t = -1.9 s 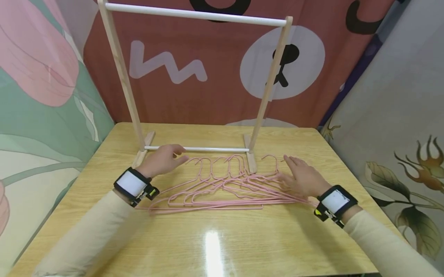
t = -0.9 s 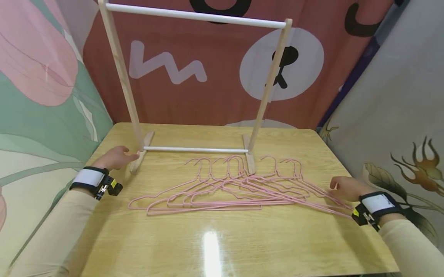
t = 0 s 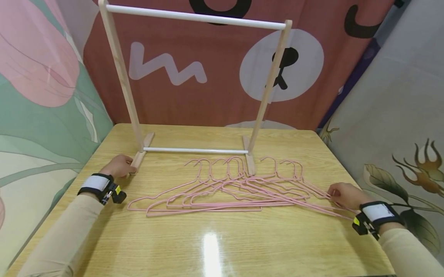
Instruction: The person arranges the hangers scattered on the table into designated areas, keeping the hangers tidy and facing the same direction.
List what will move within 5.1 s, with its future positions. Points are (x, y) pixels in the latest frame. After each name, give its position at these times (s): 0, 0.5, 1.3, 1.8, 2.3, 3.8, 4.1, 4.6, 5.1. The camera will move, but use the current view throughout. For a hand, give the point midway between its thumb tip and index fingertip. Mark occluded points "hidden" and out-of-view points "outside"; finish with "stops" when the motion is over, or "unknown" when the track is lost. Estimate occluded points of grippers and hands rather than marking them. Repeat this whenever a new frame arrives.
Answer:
pink wire hanger: (300, 189) (300, 188) (302, 186) (306, 181) (306, 179) (294, 130) (286, 118) (277, 86) (275, 79)
right hand: (333, 198) (333, 196) (339, 193) (337, 188) (342, 187) (331, 151) (320, 139) (307, 107) (300, 94)

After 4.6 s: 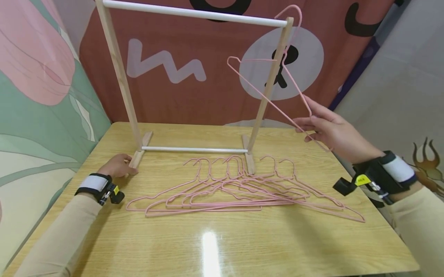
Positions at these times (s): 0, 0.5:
right hand: (309, 106) (302, 93)

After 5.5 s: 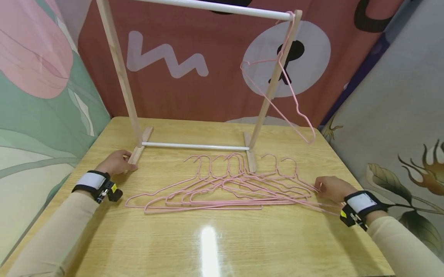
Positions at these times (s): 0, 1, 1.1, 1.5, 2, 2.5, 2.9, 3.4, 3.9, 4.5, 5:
pink wire hanger: (294, 192) (296, 193) (296, 193) (295, 194) (295, 194) (294, 191) (293, 191) (292, 188) (292, 185) (294, 180) (300, 182)
right hand: (320, 194) (320, 193) (320, 193) (316, 192) (318, 195) (318, 194) (319, 195) (325, 194) (325, 190) (325, 183) (331, 188)

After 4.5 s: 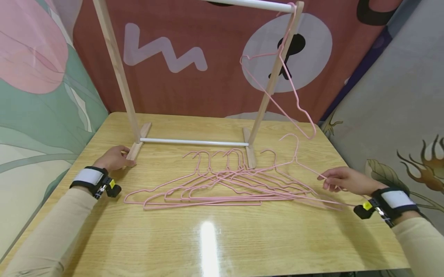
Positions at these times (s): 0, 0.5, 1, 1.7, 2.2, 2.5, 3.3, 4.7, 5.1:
pink wire hanger: (293, 177) (300, 179) (302, 182) (298, 179) (299, 175) (293, 174) (269, 167) (247, 132) (251, 104)
right hand: (325, 179) (330, 185) (332, 187) (329, 185) (329, 181) (322, 180) (295, 174) (272, 145) (282, 120)

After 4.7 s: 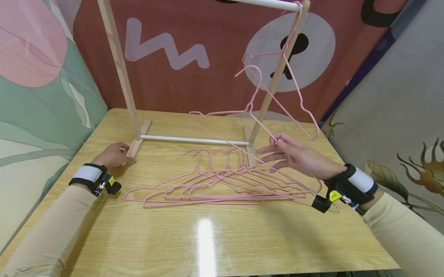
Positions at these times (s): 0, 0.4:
pink wire hanger: (250, 132) (256, 103)
right hand: (275, 145) (287, 120)

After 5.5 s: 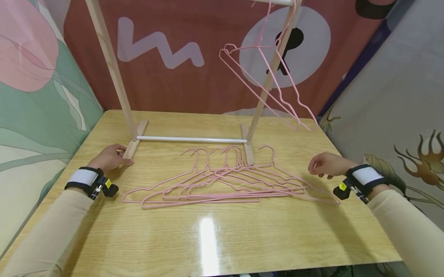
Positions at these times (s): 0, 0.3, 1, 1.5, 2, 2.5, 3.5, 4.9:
pink wire hanger: (273, 177) (273, 177) (273, 177) (273, 177) (273, 177) (273, 174) (276, 166) (293, 149)
right hand: (312, 173) (318, 183) (323, 194) (323, 195) (323, 192) (325, 184) (331, 171) (356, 155)

